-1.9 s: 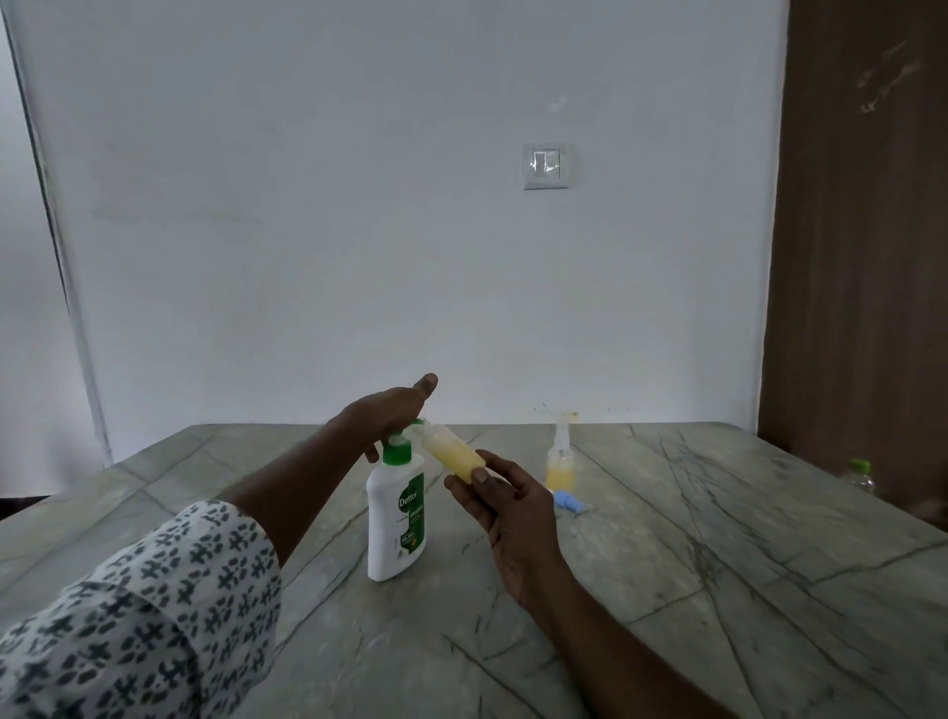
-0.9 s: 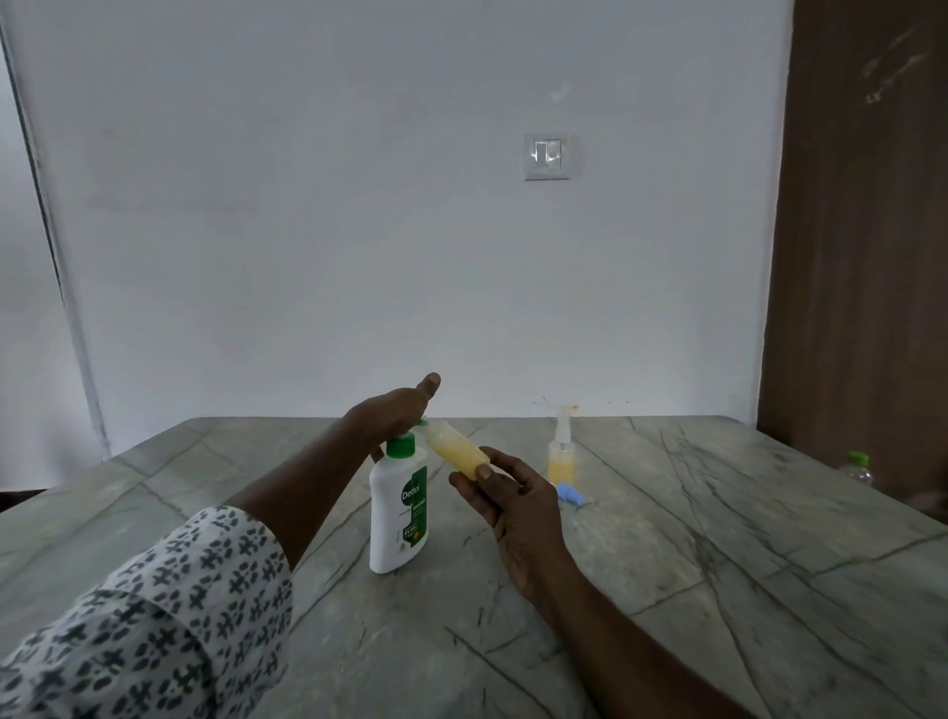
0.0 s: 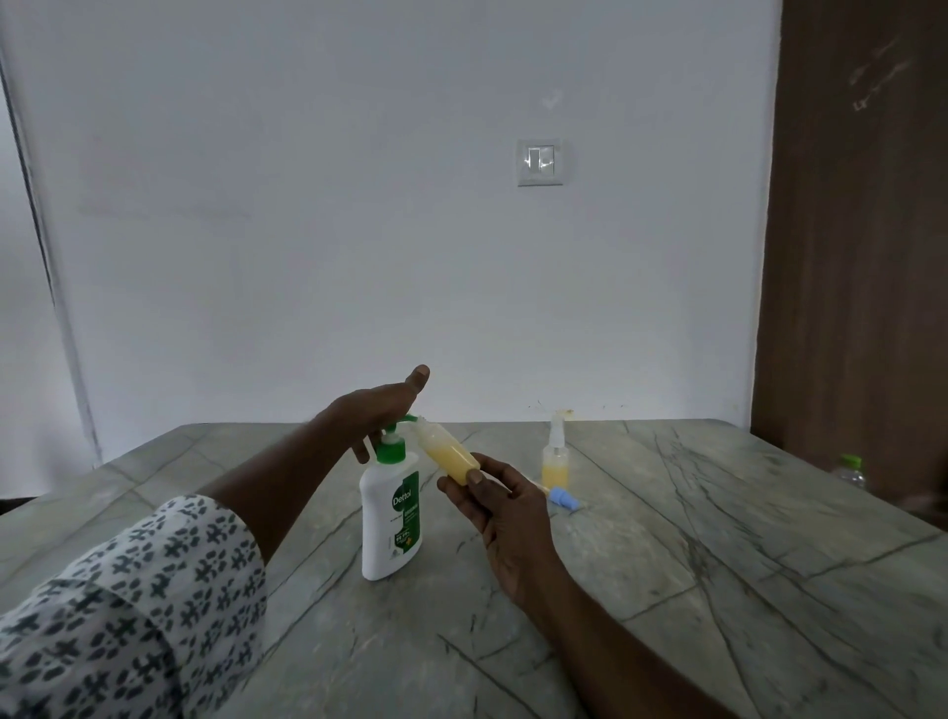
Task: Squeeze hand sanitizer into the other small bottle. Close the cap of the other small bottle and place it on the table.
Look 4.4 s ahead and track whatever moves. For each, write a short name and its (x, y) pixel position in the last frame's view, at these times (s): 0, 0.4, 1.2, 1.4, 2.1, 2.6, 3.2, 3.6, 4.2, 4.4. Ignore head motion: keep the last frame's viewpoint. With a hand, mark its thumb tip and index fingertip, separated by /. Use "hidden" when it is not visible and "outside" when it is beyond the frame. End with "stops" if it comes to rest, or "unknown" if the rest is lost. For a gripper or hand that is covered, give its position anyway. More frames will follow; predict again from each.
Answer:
small slim clear bottle of yellow liquid: (447, 452) (448, 453) (455, 451) (458, 449) (474, 474) (486, 524) stops
blue spray cap with dip tube: (564, 500) (564, 500) (564, 500) (564, 500) (564, 500) (559, 496) (537, 499) (542, 440) (531, 453) (483, 455)
left hand: (428, 366)/(401, 402) (430, 380)/(406, 419) (407, 346)/(396, 415) (398, 322)/(389, 363) (497, 481)/(479, 495) (504, 537)/(476, 536) stops
right hand: (471, 474)/(468, 457) (470, 476)/(469, 459) (471, 480)/(468, 467) (475, 480)/(471, 468) (495, 510)/(487, 496) (554, 494)/(566, 499) (535, 505)/(533, 501) (544, 435)/(545, 453) (524, 454)/(530, 469) (481, 460)/(486, 469)

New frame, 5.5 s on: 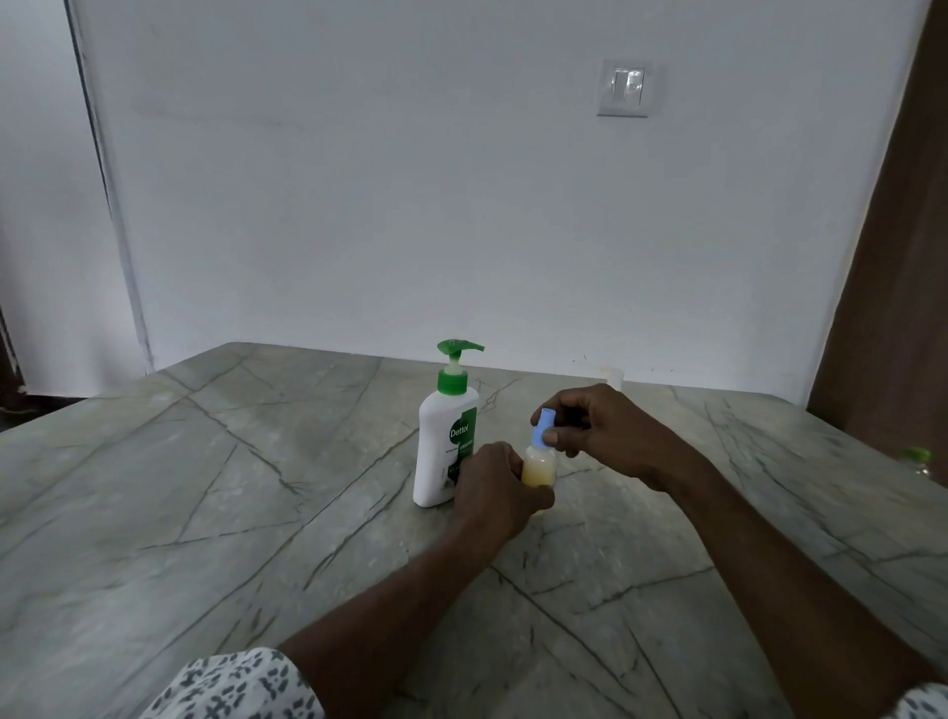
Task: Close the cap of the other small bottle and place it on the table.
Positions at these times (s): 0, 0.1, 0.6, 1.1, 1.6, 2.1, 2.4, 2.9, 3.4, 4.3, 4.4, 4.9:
small slim clear bottle of yellow liquid: (539, 470) (539, 470) (538, 471) (536, 471) (536, 472) (537, 472) (537, 473) (542, 471) (557, 399) (541, 424) stops
blue spray cap with dip tube: (544, 427) (544, 427) (545, 427) (543, 425) (544, 427) (542, 427) (541, 431) (546, 429) (561, 357) (546, 385) stops
left hand: (553, 489)/(523, 475) (552, 490)/(523, 475) (552, 491)/(524, 474) (549, 493)/(523, 477) (550, 492)/(523, 476) (548, 489)/(524, 476) (549, 490)/(527, 475) (552, 490)/(534, 463) (545, 487)/(540, 484) (554, 475)/(534, 467) (557, 453)/(535, 454) (484, 472)/(430, 433)
right hand: (545, 434)/(536, 428) (541, 434)/(540, 432) (537, 437)/(539, 435) (522, 440)/(550, 439) (525, 435)/(559, 442) (525, 436)/(543, 433) (539, 438)/(539, 435) (539, 442)/(543, 426) (558, 369)/(571, 371) (538, 404)/(558, 390) (543, 388)/(568, 384) (655, 419)/(654, 434)

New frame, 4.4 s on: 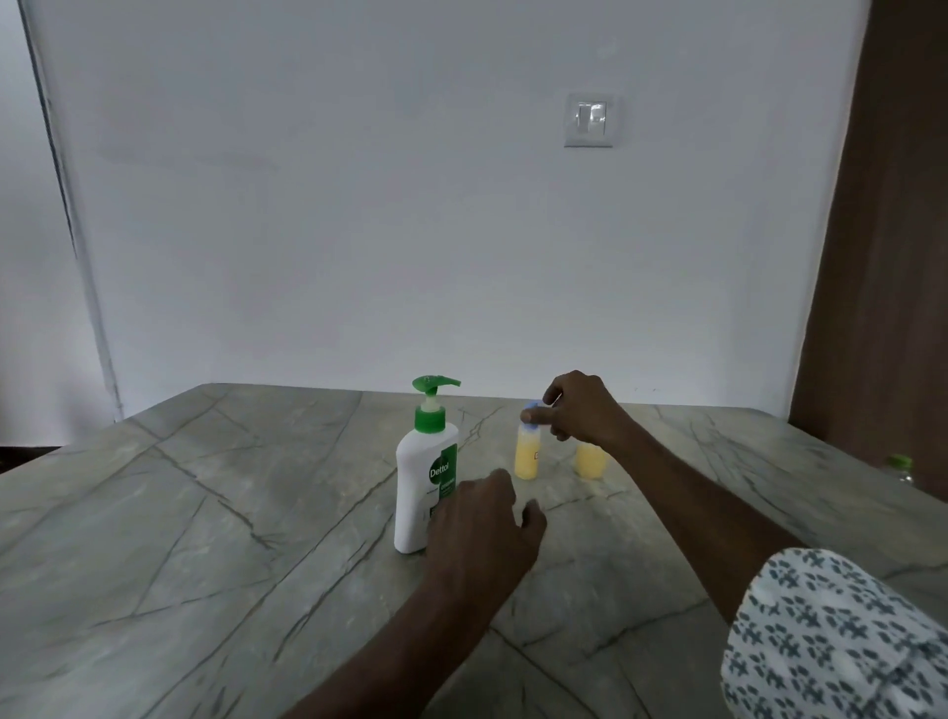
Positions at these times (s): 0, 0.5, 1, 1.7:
white Dettol bottle with green pump: (425, 473) (431, 469) (435, 444) (441, 425)
left hand: (544, 488)/(521, 490) (469, 512)/(412, 473) (448, 480)/(427, 447) (439, 459)/(439, 432)
right hand: (527, 417)/(552, 412) (641, 443)/(642, 459) (625, 474)/(630, 479) (615, 478)/(618, 483)

